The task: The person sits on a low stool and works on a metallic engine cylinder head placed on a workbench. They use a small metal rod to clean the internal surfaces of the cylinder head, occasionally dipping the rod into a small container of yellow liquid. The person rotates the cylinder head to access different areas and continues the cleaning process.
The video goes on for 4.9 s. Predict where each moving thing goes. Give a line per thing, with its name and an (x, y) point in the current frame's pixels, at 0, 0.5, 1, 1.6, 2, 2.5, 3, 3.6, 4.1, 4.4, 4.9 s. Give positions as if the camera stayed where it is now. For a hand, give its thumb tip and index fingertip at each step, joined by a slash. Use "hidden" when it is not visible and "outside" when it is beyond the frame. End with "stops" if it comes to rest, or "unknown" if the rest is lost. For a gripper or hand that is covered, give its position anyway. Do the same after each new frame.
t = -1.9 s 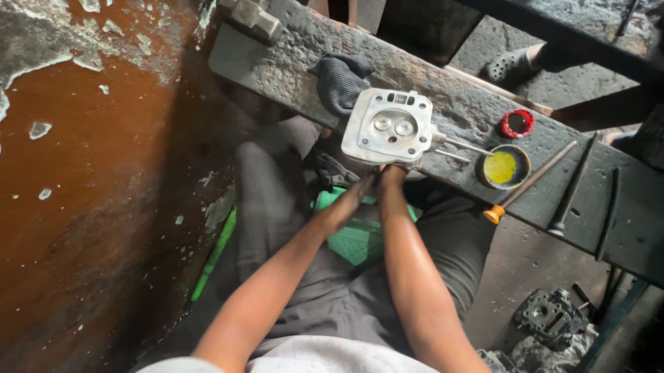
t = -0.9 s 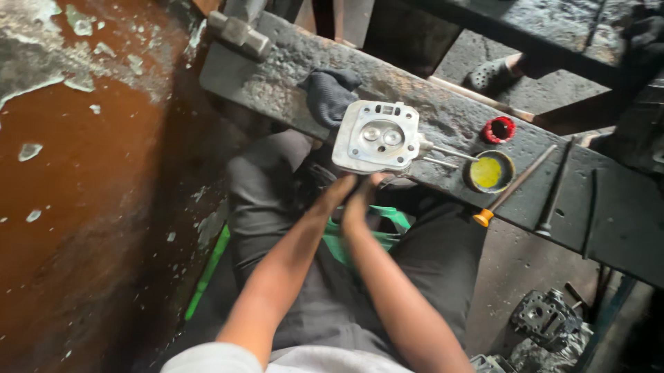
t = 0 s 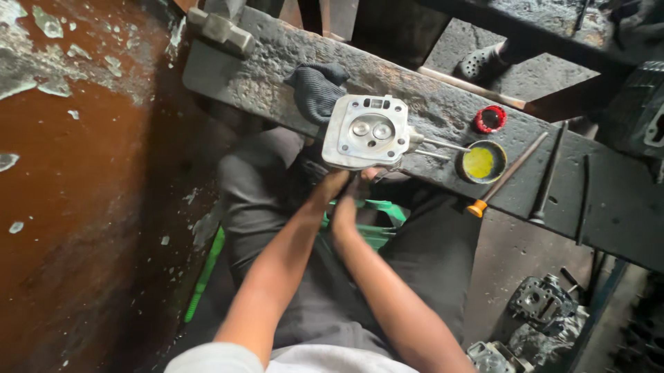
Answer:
silver engine cylinder head: (367, 132) (368, 130) (368, 132) (375, 134) (374, 143) (379, 122) (377, 127) (379, 126) (376, 121) (374, 122) (369, 118)
left hand: (354, 165)/(357, 158) (354, 163)/(360, 159) (354, 168)/(360, 167) (352, 186)/(360, 185) (337, 173)/(323, 148) (357, 145)/(332, 117) (366, 167)/(332, 120) (370, 169)/(330, 122) (364, 177)/(340, 153) (367, 170)/(361, 165) (365, 162)/(360, 162)
right hand: (364, 165)/(356, 163) (358, 170)/(350, 166) (357, 169)/(352, 165) (376, 149)/(367, 145) (385, 150)/(376, 143) (366, 171)/(362, 160) (365, 182)/(364, 171) (365, 174)/(367, 171) (363, 173)/(366, 166) (364, 169)/(364, 163) (402, 195)/(404, 183)

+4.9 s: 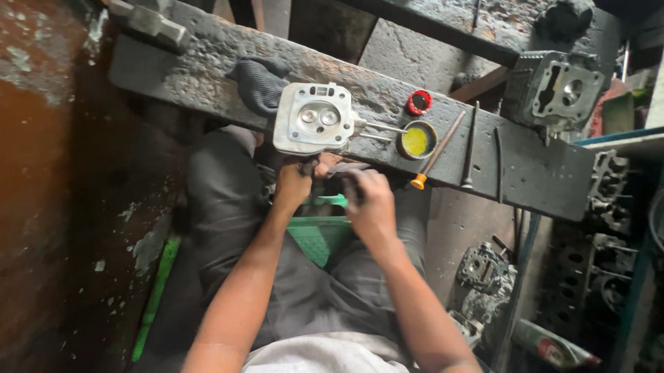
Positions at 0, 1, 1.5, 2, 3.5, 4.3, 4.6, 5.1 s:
silver engine cylinder head: (314, 119) (319, 119) (327, 117) stops
left hand: (315, 162)/(310, 162) (320, 163)/(313, 162) (325, 163)/(320, 156) (328, 159)/(321, 152) (330, 158)/(330, 153) stops
right hand: (353, 185)/(353, 173) (442, 156)/(432, 148) (444, 166)/(428, 135) (342, 143)/(325, 120) (326, 144)/(327, 136) (343, 132)/(351, 83) (345, 127)/(353, 83) (340, 126)/(357, 81)

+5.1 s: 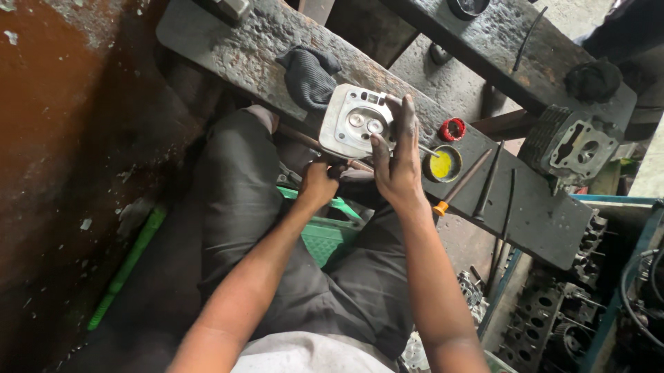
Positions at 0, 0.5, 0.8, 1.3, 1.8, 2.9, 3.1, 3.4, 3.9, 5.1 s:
silver engine cylinder head: (357, 122) (355, 121) (354, 120) (359, 122) (355, 128) (342, 121) (337, 121) stops
dark grey knit glove: (309, 76) (309, 76) (309, 76) (309, 76) (295, 75) (317, 78) stops
left hand: (343, 165)/(338, 158) (339, 162)/(339, 154) (344, 164)/(342, 159) (345, 164)/(335, 162) (339, 160)/(326, 154) (305, 157)/(301, 141) (302, 147)/(290, 131) (306, 146)/(289, 125) (307, 155)/(301, 129) (340, 162)/(305, 115)
right hand: (375, 137)/(408, 98) (376, 135)/(400, 93) (378, 136)/(394, 93) (365, 94)/(375, 55) (302, 58)/(303, 53) (322, 177)/(328, 157) (316, 178)/(322, 164) (317, 175)/(323, 163) (316, 179)/(320, 171) (314, 175)/(318, 167)

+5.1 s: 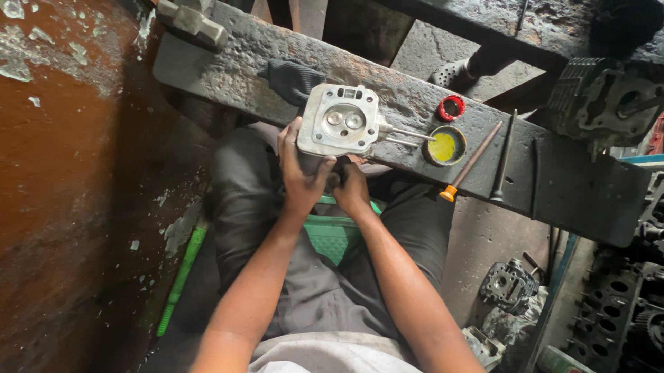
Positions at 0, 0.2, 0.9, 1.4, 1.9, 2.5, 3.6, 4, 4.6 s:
left hand: (338, 158)/(297, 120) (340, 155)/(298, 123) (336, 157)/(303, 119) (331, 159)/(300, 122) (331, 159)/(337, 161) (330, 159)/(335, 160) (321, 164)/(295, 133) (349, 153)/(308, 117) (342, 154)/(312, 119)
right hand: (333, 175)/(337, 167) (335, 174)/(335, 164) (335, 176)/(338, 163) (334, 174)/(343, 164) (333, 174)/(336, 167) (330, 169)/(332, 164) (346, 151)/(341, 147) (347, 153)/(337, 152) (345, 157)/(338, 159)

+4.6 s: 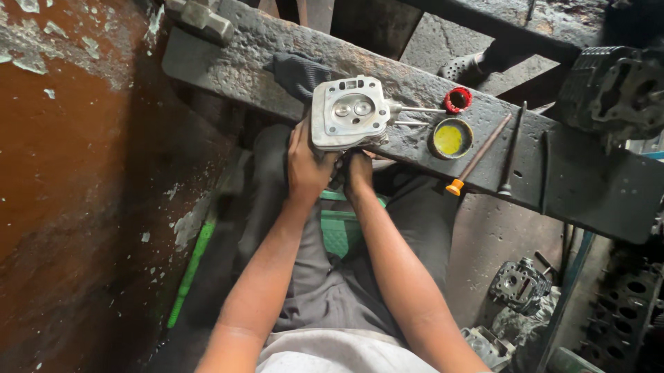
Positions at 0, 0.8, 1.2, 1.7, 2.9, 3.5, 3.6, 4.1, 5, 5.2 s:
left hand: (344, 146)/(313, 111) (339, 149)/(313, 115) (332, 164)/(335, 157) (339, 160)/(346, 157) (347, 152)/(360, 149) (346, 148)/(355, 147) (343, 147)/(351, 147) (341, 154)/(348, 153) (344, 160)/(353, 155) (340, 170)/(352, 168)
right hand: (349, 150)/(342, 153) (348, 151)/(340, 152) (354, 146)/(345, 146) (355, 155)/(343, 158) (367, 152)/(356, 151) (364, 157)/(360, 152) (353, 169)/(353, 162) (356, 162)/(346, 160) (348, 166)/(340, 165) (374, 141)/(367, 142)

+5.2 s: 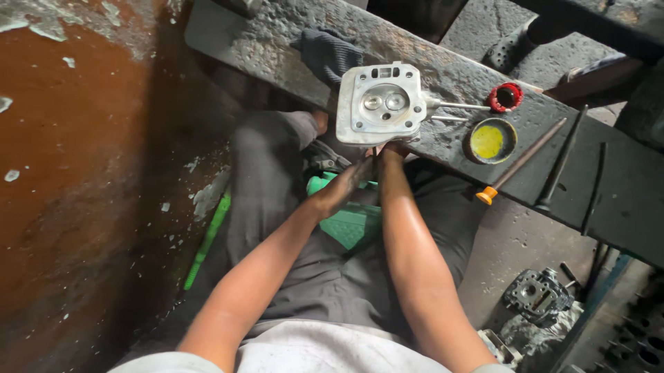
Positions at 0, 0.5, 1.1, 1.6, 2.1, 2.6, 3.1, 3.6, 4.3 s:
left hand: (357, 159)/(369, 157) (360, 161)/(374, 161) (365, 145)/(375, 146) (360, 144)/(367, 142) (355, 143)/(362, 141) (354, 147)/(360, 144) (356, 153)/(364, 150) (357, 160)/(366, 157) (361, 144)/(369, 142)
right hand: (397, 129)/(389, 129) (398, 132)/(387, 131) (376, 154)/(368, 148) (374, 154)/(372, 148) (371, 155)/(365, 148) (371, 151)/(366, 146) (383, 144)/(378, 139) (390, 137)/(373, 135) (383, 150)/(372, 147)

